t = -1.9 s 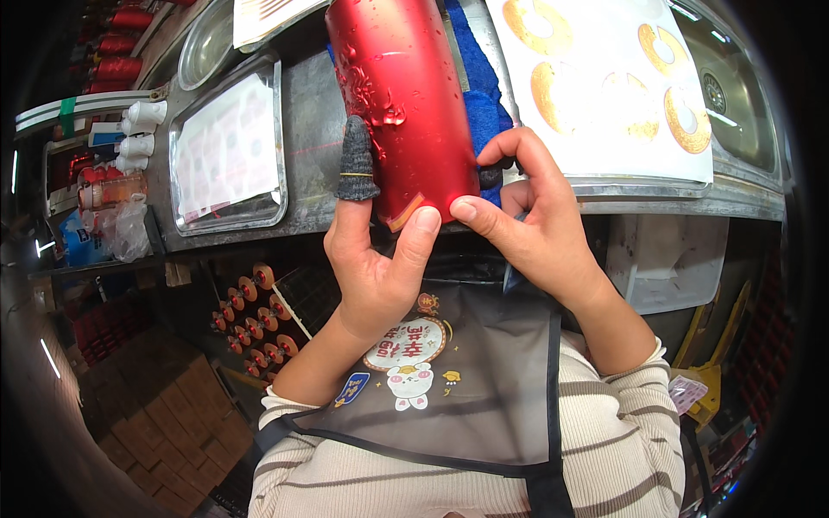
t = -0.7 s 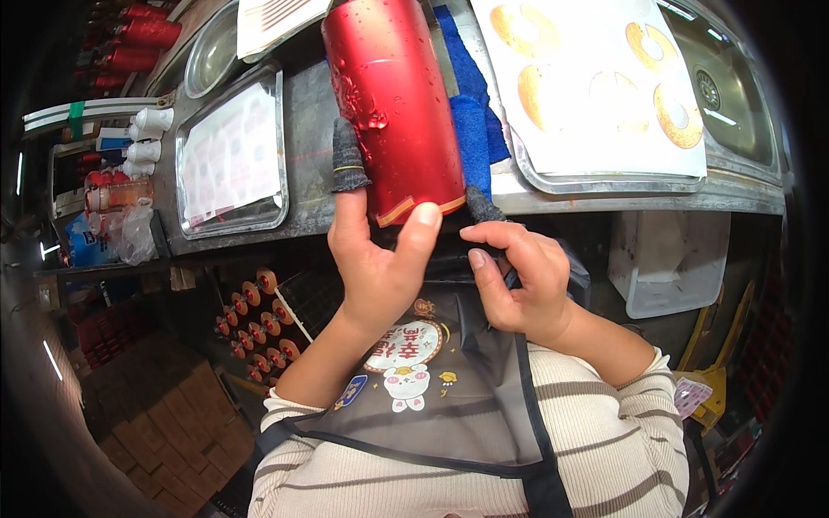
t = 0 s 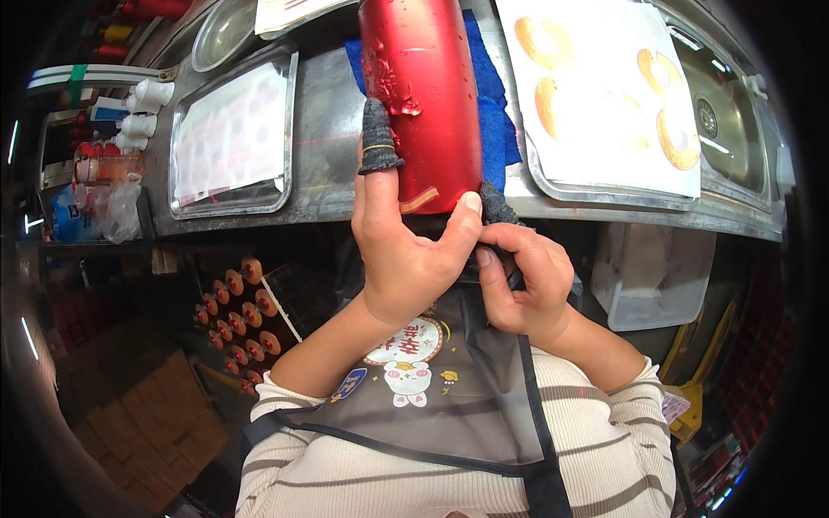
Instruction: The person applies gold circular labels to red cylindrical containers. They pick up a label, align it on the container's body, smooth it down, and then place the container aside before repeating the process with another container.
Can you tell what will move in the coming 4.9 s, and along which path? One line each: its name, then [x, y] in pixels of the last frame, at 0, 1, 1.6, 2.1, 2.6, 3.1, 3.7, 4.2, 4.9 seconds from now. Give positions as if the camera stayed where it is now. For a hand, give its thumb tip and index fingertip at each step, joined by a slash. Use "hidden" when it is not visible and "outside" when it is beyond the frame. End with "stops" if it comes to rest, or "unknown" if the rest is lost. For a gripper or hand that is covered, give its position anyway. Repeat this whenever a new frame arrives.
red bottle with gold decals: [422, 97] [428, 95] [434, 95] [434, 95] [426, 98] [425, 98] [421, 94] [428, 94] [443, 89]
thin gold strip decal: [421, 201] [426, 206] [459, 201] [461, 201] [442, 206] [469, 203] [425, 204] [420, 205] [442, 197]
small blue squeegee: hidden hidden hidden [541, 273] hidden hidden [503, 281] hidden hidden
left hand: [459, 194]/[423, 160] [419, 223]/[396, 185] [415, 236]/[415, 204] [452, 221]/[475, 197] [425, 226]/[396, 176] [416, 236]/[418, 208] [431, 218]/[445, 201] [424, 220]/[399, 121] [455, 199]/[421, 107]
right hand: [483, 250]/[482, 236] [464, 215]/[460, 195] [494, 198]/[508, 201] [504, 194]/[514, 192] [439, 220]/[484, 162] [444, 196]/[482, 151] [505, 194]/[497, 161] [466, 253]/[447, 231] [482, 251]/[464, 234]

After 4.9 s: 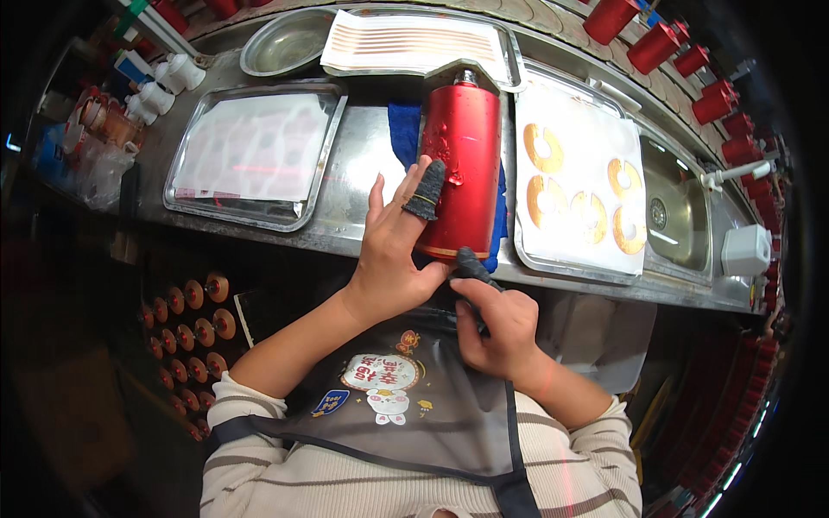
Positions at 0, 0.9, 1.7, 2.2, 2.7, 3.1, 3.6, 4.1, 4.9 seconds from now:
red bottle with gold decals: [460, 168] [454, 171] [462, 171] [466, 169] [469, 197] [130, 482] [243, 401] [242, 400] [206, 479]
thin gold strip decal: [446, 253] [447, 253] [455, 253] [463, 250] [501, 271] hidden hidden hidden hidden
translucent white cover sheet: [254, 148] [254, 148] [254, 148] [254, 148] [254, 148] [254, 148] [254, 148] [254, 148] [209, 196]
left hand: [446, 258]/[443, 179] [444, 260]/[414, 181] [387, 192]/[391, 153] [462, 89]/[450, 103] [436, 81]/[421, 77] [119, 422]/[103, 418] [250, 387]/[243, 392] [250, 386]/[243, 385] [291, 270]/[271, 263]
right hand: [465, 303]/[457, 285] [477, 292]/[480, 274] [510, 277]/[510, 261] [519, 271]/[535, 246] [479, 285]/[511, 194] [328, 326]/[254, 270] [398, 303]/[369, 246] [403, 318]/[377, 265] [575, 252]/[541, 263]

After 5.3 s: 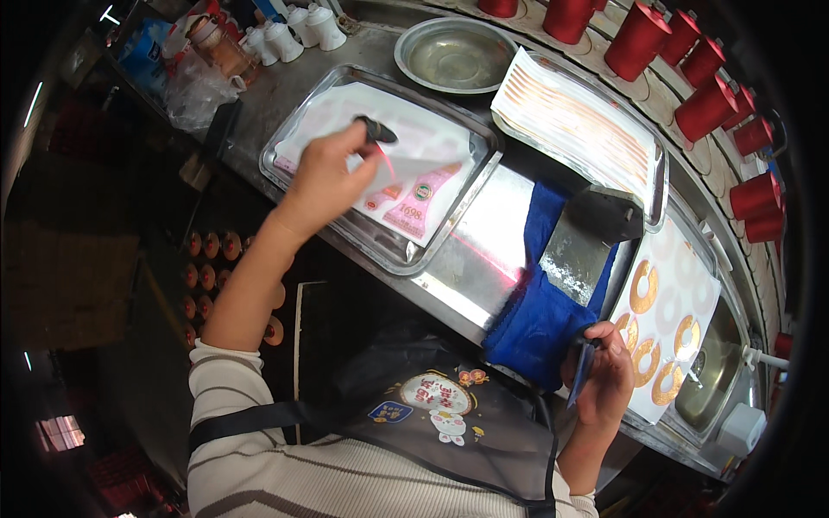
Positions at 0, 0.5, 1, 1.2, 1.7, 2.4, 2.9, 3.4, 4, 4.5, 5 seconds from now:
translucent white cover sheet: [382, 136] [356, 47] [498, 132] [619, 248] [620, 457] hidden hidden hidden hidden hidden hidden
plain red bottle: hidden hidden hidden hidden hidden outside [527, 0] [491, 125] [453, 147] [464, 162] [467, 152]
gold C-shaped label: [644, 286] [644, 286] [644, 286] [644, 286] [644, 286] [644, 286] [644, 286] [644, 286] [644, 286] [633, 204] [641, 201]
small blue squeegee: [582, 373] hidden hidden hidden hidden [652, 368] [645, 345] [624, 311] [586, 261] [658, 238] [669, 221]
left hand: [380, 152]/[368, 150] outside [653, 379]/[710, 359] [663, 428]/[726, 354] [572, 202]/[577, 164] outside outside [520, 168]/[481, 108] [450, 212]/[458, 118] [461, 228]/[464, 138] [473, 228]/[457, 118]
right hand: [616, 337]/[592, 331] [581, 332]/[575, 322] [538, 256]/[650, 213] [657, 338]/[690, 322] [619, 437]/[610, 437] [683, 346]/[695, 336] [669, 313]/[679, 299] [479, 243]/[524, 159] [565, 224]/[581, 201] [648, 208]/[658, 198] [649, 198]/[654, 197]

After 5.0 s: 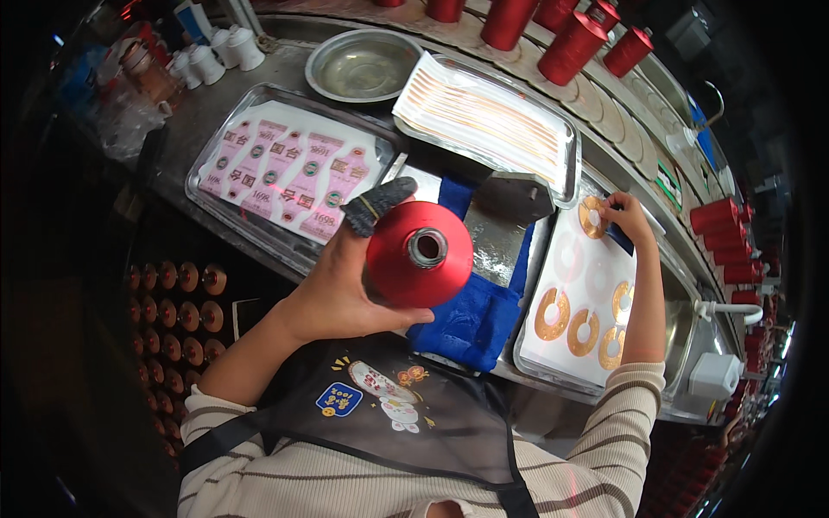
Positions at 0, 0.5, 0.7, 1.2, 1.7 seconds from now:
plain red bottle: [420, 256] [428, 241] [414, 224] [406, 220] [406, 220]
gold C-shaped label: [593, 216] [586, 245] [547, 261] [486, 305] [435, 247]
small blue squeegee: [619, 237] [597, 297] [564, 339] [491, 404] hidden
left hand: [422, 316]/[409, 198] [432, 295]/[425, 187] [412, 291]/[402, 166] [415, 336]/[409, 285] [377, 246]/[357, 210]
right hand: [602, 212]/[608, 210] [599, 242]/[596, 234] [559, 266]/[557, 244] [488, 317]/[491, 272] [470, 238]/[495, 175]

